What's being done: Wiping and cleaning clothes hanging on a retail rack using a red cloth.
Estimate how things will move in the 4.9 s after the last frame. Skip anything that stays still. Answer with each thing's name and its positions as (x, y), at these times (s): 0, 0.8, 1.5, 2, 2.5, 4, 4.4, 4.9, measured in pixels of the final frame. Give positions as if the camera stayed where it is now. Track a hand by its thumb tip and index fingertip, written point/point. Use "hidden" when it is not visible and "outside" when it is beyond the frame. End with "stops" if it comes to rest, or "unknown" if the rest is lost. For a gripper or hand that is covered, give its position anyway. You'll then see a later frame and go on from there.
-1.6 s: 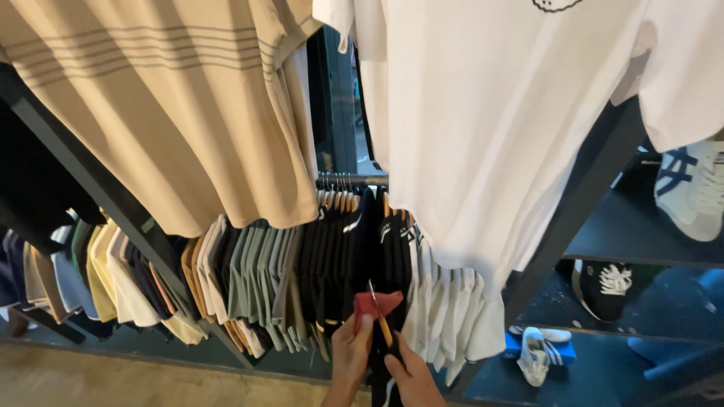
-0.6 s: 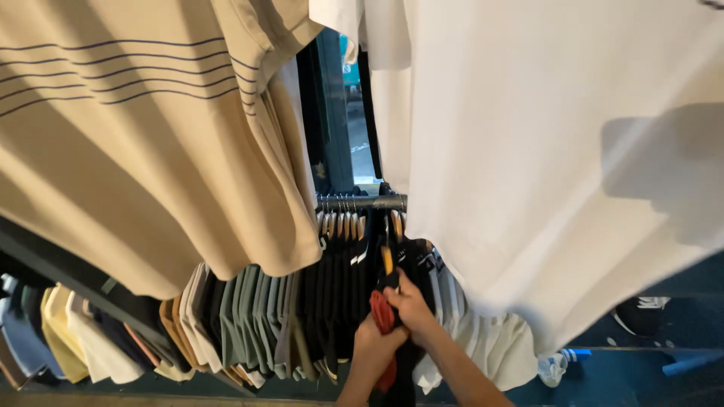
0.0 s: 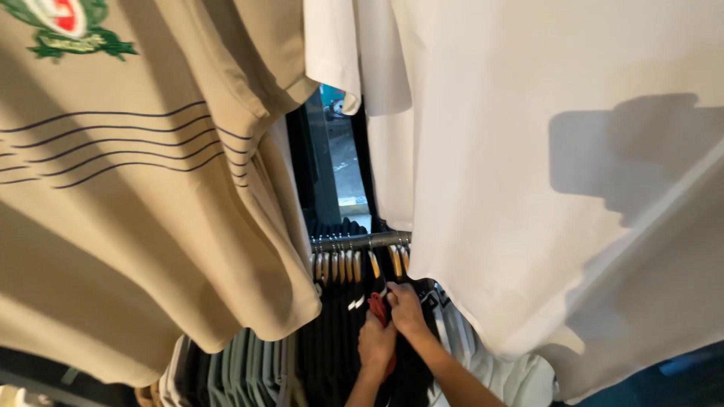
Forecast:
red cloth: (378, 310) (386, 336) (427, 319) (402, 380) (401, 400) (408, 345) (435, 379) outside
black white-trimmed shirt on hanger: (396, 356) (375, 325) stops
black Givenchy shirt on hanger: (408, 312) (418, 339) (420, 374) outside outside outside outside outside
left hand: (394, 322)/(378, 318) (374, 313)/(377, 316) (433, 353)/(409, 316) (387, 376)/(391, 369) outside/(412, 403) (405, 335)/(421, 350) (443, 405)/(447, 389) outside
right hand: (392, 299)/(389, 283) (400, 302)/(396, 288) (423, 377)/(425, 358) outside/(464, 361) outside outside outside/(500, 406) outside/(506, 384)

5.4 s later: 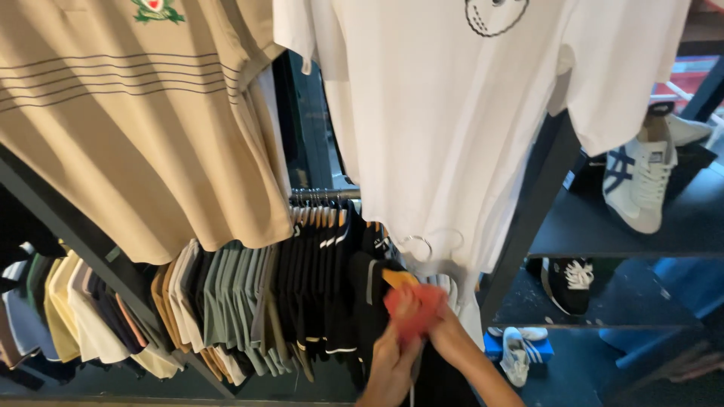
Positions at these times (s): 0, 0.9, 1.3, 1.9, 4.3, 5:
red cloth: (415, 309) (356, 270) (355, 261) (342, 285) hidden hidden
black Givenchy shirt on hanger: (421, 364) (358, 309) (339, 268) (343, 251) (343, 270) (354, 254)
left hand: (414, 340)/(414, 323) (371, 260)/(349, 268) (359, 248)/(359, 238) (346, 265)/(342, 269) (358, 334)/(356, 310) (362, 284)/(352, 270)
right hand: (414, 313)/(406, 288) (365, 331)/(378, 303) (356, 318)/(365, 292) (369, 253)/(378, 237) (375, 242)/(371, 239) (376, 241)/(370, 229)

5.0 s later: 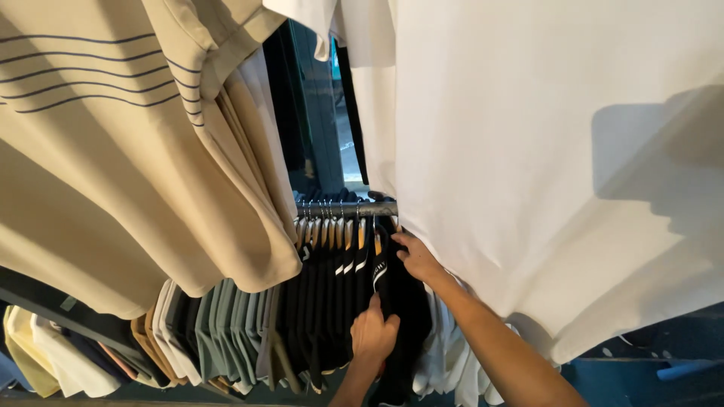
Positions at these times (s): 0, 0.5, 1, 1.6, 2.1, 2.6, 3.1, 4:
red cloth: hidden hidden (396, 316) (381, 294) (376, 303) (426, 326) (372, 372) (417, 382)
black Givenchy shirt on hanger: (394, 317) (392, 307) (380, 292) (385, 340) stops
black gold-logo shirt on hanger: hidden (409, 321) (418, 322) (402, 334) (424, 389) outside outside outside
left hand: (390, 317)/(375, 295) (392, 295)/(376, 289) (398, 274)/(389, 262) (386, 256)/(383, 255) (374, 289)/(374, 277) (420, 351)/(416, 310) (367, 383)/(366, 361) outside/(445, 385)
right hand: (402, 255)/(393, 238) (402, 264)/(396, 245) (398, 259)/(401, 259) (400, 287)/(406, 274) (423, 328)/(422, 337) (435, 359)/(425, 348) (454, 399)/(443, 386) outside/(439, 406)

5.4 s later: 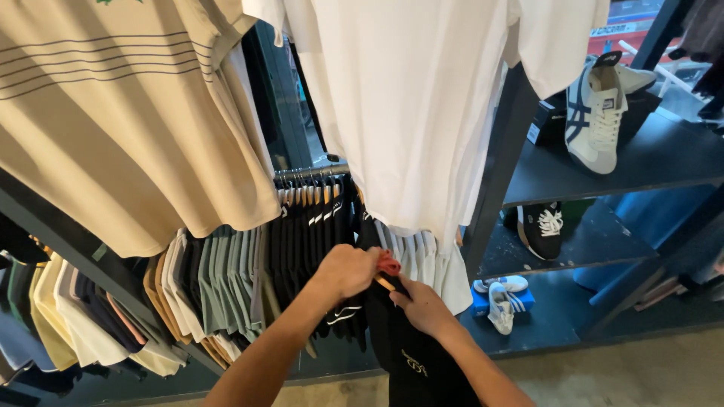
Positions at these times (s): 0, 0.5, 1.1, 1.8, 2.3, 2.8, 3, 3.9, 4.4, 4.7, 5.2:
red cloth: (387, 263) (328, 214) (367, 249) (325, 248) (378, 246) (375, 330) (371, 331) (352, 262) (353, 245) (347, 243) (346, 209)
black gold-logo shirt on hanger: (416, 356) (415, 352) (402, 339) (419, 337) (418, 338) (395, 345) (388, 335) (366, 283) (365, 264) (362, 261) (357, 258)
left hand: (375, 265)/(370, 254) (314, 198)/(322, 199) (383, 271)/(374, 242) (323, 251)/(334, 260) (369, 256)/(378, 242) (379, 290)/(380, 293) (380, 290)/(383, 302) (367, 265)/(363, 271) (364, 235)/(356, 250) (360, 224)/(351, 237) (356, 211)/(344, 219)
right hand: (396, 297)/(398, 277) (392, 292)/(387, 298) (400, 276)/(394, 286) (410, 292)/(406, 295) (417, 289)/(411, 288) (397, 292)/(388, 309) (390, 299)/(381, 304) (335, 206)/(334, 214) (357, 181)/(353, 184) (362, 184)/(369, 172) (361, 190)/(359, 187)

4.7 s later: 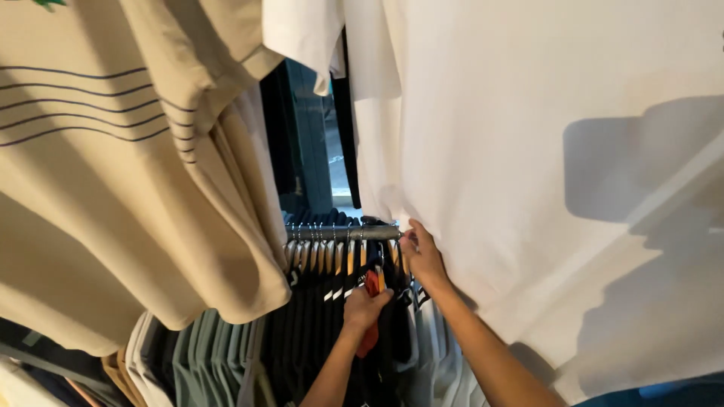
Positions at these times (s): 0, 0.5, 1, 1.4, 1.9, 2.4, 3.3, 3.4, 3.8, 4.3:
red cloth: (370, 311) (371, 259) (392, 321) (378, 314) (378, 318) (362, 308) (419, 356) (401, 394) outside outside
black gold-logo shirt on hanger: (388, 339) (380, 330) (366, 315) stops
black tagged Givenchy shirt on hanger: hidden hidden (409, 313) (404, 325) (398, 328) (390, 367) outside outside outside outside
left hand: (390, 291)/(375, 299) (385, 266)/(368, 271) (389, 304)/(378, 306) (375, 313)/(365, 300) (377, 317)/(376, 312) (352, 289)/(349, 284) (414, 378)/(414, 364) (390, 386)/(396, 377) outside outside
right hand: (401, 240)/(409, 221) (396, 243)/(393, 237) (412, 278)/(413, 264) (408, 295)/(412, 292) (385, 287)/(388, 285) (393, 327)/(398, 304) (428, 404)/(434, 366) outside/(442, 405) outside outside

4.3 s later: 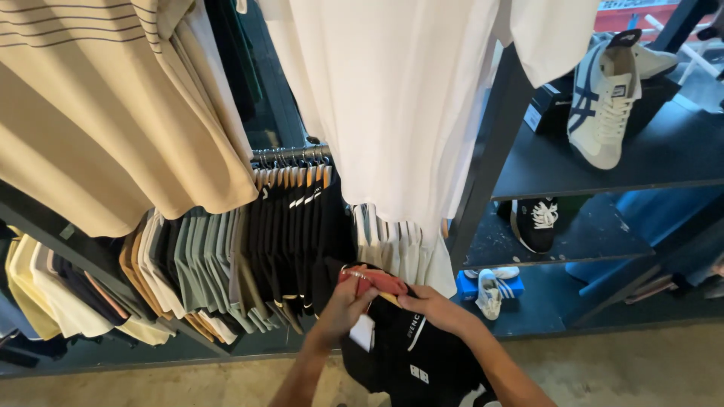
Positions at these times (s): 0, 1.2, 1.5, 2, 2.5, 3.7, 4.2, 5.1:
red cloth: (371, 280) (357, 293) (380, 260) (335, 254) (410, 273) (365, 242) (346, 306) (355, 354)
black tagged Givenchy shirt on hanger: (413, 356) (422, 360) (423, 374) (406, 372) (415, 369) (415, 366) (417, 349) (413, 354)
left hand: (374, 292)/(380, 280) (346, 296)/(352, 286) (383, 278)/(392, 260) (340, 245)/(341, 225) (399, 295)/(403, 260) (366, 267)/(370, 253) (371, 293)/(356, 268) (373, 315)/(377, 307)
right hand: (400, 299)/(398, 308) (413, 280)/(407, 299) (394, 296)/(386, 295) (399, 304)/(398, 316) (413, 279)/(402, 272) (404, 265)/(398, 282) (408, 277)/(416, 289) (401, 310)/(404, 308)

